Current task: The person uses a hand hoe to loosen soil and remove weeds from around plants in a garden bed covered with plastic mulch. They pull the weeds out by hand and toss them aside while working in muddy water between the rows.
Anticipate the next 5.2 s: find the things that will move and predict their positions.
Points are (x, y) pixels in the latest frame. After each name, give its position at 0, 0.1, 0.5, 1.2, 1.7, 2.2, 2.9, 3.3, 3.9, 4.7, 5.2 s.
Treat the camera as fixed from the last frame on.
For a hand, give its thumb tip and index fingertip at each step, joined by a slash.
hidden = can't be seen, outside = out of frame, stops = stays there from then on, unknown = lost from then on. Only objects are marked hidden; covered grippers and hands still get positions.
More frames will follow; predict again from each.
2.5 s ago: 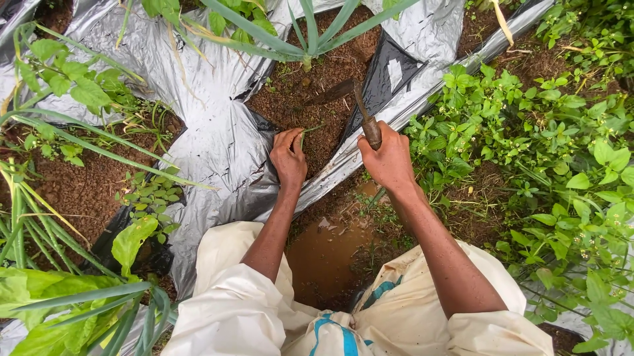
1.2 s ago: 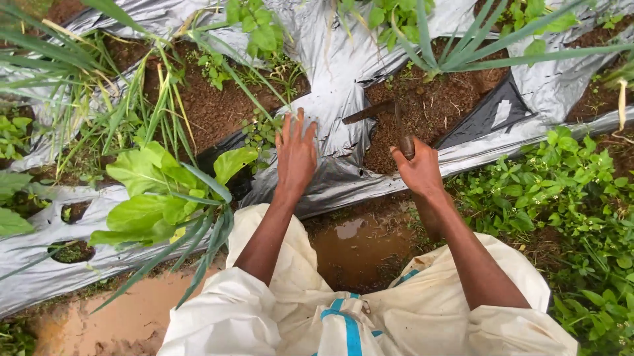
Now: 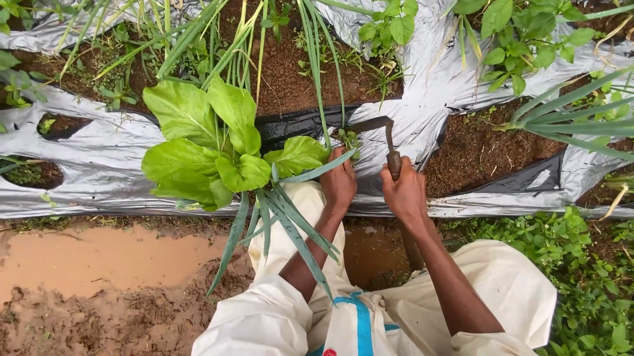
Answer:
hand hoe with wooden handle: (393, 162) (406, 161) (416, 159) (408, 162) (395, 160) (452, 176) (528, 215) (444, 172) (438, 169) (475, 129) (442, 111)
small round-leaved weed clump: (346, 141) (346, 139) (348, 141) (349, 139) (352, 141) (362, 148) hidden hidden hidden hidden hidden
left hand: (345, 157)/(343, 146) (346, 155)/(343, 145) (345, 154)/(345, 147) (345, 154)/(346, 146) (348, 156)/(352, 150) (360, 165)/(364, 158) (443, 251)/(445, 238) (377, 163)/(383, 158) (360, 130)/(359, 128) (400, 133)/(414, 127) (368, 93)/(370, 92)
right hand: (384, 171)/(389, 174) (395, 167)/(399, 172) (402, 161)/(405, 167) (398, 165)/(401, 171) (382, 168)/(388, 171) (438, 176)/(439, 187) (514, 217)/(514, 228) (433, 178)/(440, 190) (425, 173)/(430, 185) (460, 130)/(464, 143) (430, 114)/(435, 126)

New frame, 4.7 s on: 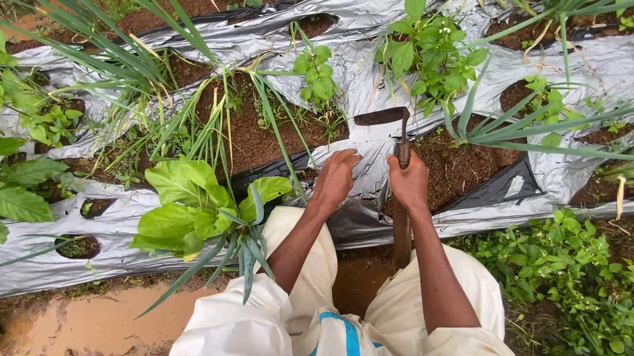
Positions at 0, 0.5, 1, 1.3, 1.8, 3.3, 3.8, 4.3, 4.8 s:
hand hoe with wooden handle: (403, 152) (376, 142) (376, 137) (385, 137) (361, 144) (355, 108) (354, 124) (364, 115) (353, 122)
bunch of leafy and grassy weeds: (317, 77) (317, 77) (317, 77) (317, 77) (317, 77) (308, 123) stops
left hand: (348, 167)/(360, 160) (320, 139)/(322, 137) (314, 135)/(317, 136) (316, 136)/(318, 138) (314, 135)/(316, 138) (319, 131)/(314, 118) (321, 134)/(321, 124) (322, 135)/(323, 129) (322, 135)/(322, 130)
right hand: (392, 155)/(397, 166) (367, 147)/(373, 155) (367, 138)/(371, 148) (375, 140)/(377, 149) (355, 148)/(359, 156) (345, 116)/(352, 123) (343, 132)/(350, 135) (354, 123)/(358, 125) (348, 132)/(352, 134)

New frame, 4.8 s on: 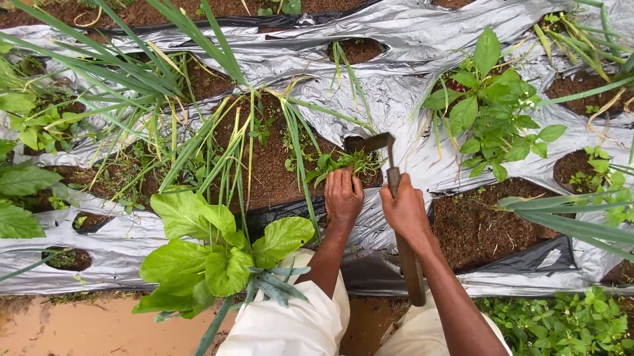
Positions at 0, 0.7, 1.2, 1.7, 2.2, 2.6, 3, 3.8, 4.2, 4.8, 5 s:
hand hoe with wooden handle: (393, 179) (397, 176) (425, 172) (436, 180) (405, 182) (396, 187) (406, 185) (410, 187) (409, 190) (406, 183) (402, 185)
bunch of leafy and grassy weeds: (340, 164) (338, 165) (338, 167) (337, 167) (331, 170) (327, 171) (329, 172) (331, 178) (332, 177) (323, 172) (321, 173)
left hand: (351, 177)/(352, 171) (351, 179)/(351, 175) (348, 180)/(345, 166) (379, 163)/(375, 148) (357, 168)/(362, 157) (355, 169)/(361, 158) (354, 171)/(361, 158) (356, 171)/(355, 164) (354, 172)/(355, 164) (368, 177)/(352, 167) (340, 178)/(345, 167)
right hand: (387, 189)/(390, 191) (389, 187)/(393, 188) (412, 177)/(414, 184) (423, 184)/(426, 193) (393, 189)/(396, 194) (388, 193)/(391, 197) (395, 190)/(394, 197) (402, 194)/(403, 198) (406, 195)/(408, 199) (395, 190)/(396, 196) (394, 192)/(396, 197)

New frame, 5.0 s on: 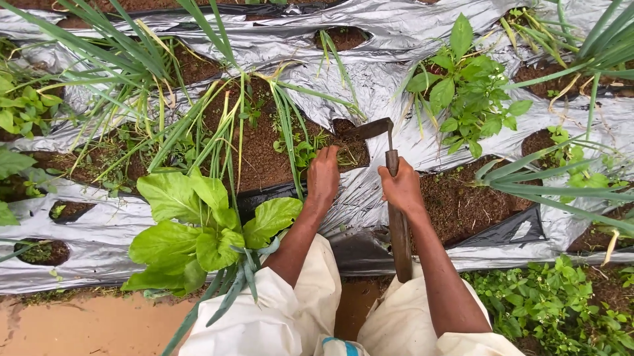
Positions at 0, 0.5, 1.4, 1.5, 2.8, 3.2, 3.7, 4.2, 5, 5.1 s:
hand hoe with wooden handle: (392, 161) (388, 165) (405, 159) (385, 167) (361, 153) (366, 151) (387, 157) (381, 159) (380, 157) (379, 154)
left hand: (331, 161)/(337, 150) (334, 159)/(332, 148) (332, 161)/(331, 152) (329, 157)/(327, 148) (320, 166)/(315, 149) (317, 164)/(313, 148) (331, 168)/(329, 164) (318, 170)/(316, 167) (315, 167)/(299, 149) (320, 171)/(308, 153)
right hand: (384, 168)/(386, 174) (381, 175)/(384, 179) (395, 166)/(397, 171) (379, 177)/(385, 181) (357, 164)/(363, 167) (363, 163)/(367, 165) (379, 165)/(382, 170) (374, 167)/(379, 171) (372, 165)/(378, 169) (372, 163)/(375, 166)

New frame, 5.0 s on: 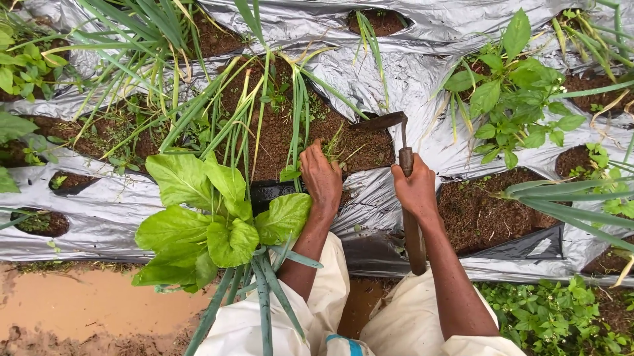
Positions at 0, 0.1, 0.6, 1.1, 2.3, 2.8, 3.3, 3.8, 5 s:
hand hoe with wooden handle: (406, 159) (406, 157) (404, 150) (403, 153) (458, 176) (628, 323) (588, 296) (431, 201) (377, 162)
bunch of leafy and grassy weeds: (327, 151) (331, 153) (335, 158) (340, 161) (362, 157) (477, 286) hidden hidden hidden
left hand: (332, 162)/(319, 141) (337, 166)/(327, 146) (339, 170)/(331, 151) (342, 176)/(336, 155) (362, 169)/(359, 151) (487, 294)/(472, 280) (510, 336)/(501, 301) (411, 304)/(400, 266) (286, 138)/(285, 111)
right hand: (396, 167)/(401, 171) (397, 165)/(400, 169) (394, 156)/(397, 161) (390, 157)/(390, 165) (443, 180)/(447, 187) (601, 314)/(607, 326) (573, 293)/(580, 308) (424, 209)/(427, 200) (361, 166)/(363, 171)

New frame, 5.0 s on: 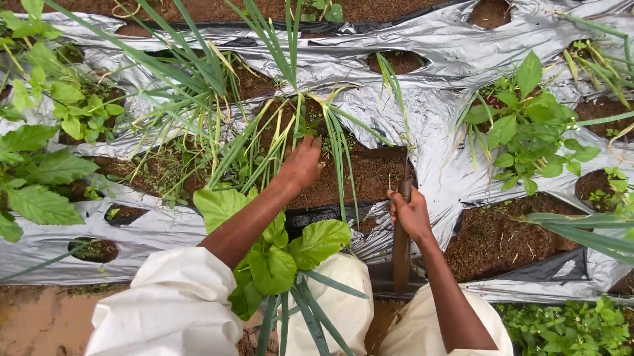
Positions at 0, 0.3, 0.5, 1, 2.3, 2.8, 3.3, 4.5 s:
hand hoe with wooden handle: (405, 190) (409, 182) (413, 177) (421, 187) (413, 185) (414, 186) (413, 187) outside
small broadleaf weed sprig: (308, 128) (308, 128) (308, 128) (308, 128) (309, 116) (338, 159) (263, 187) outside
left hand: (320, 168)/(319, 144) (342, 146)/(338, 138) (336, 147)/(334, 137) (329, 183)/(333, 187) (301, 134)/(306, 126) (346, 184)/(352, 173) (260, 183)/(267, 173) outside
right hand: (391, 193)/(392, 198) (397, 185)/(395, 187) (398, 179)/(400, 183) (407, 190)/(407, 194) (397, 188)/(399, 193) (398, 189)/(398, 195) (398, 191)/(398, 197) outside

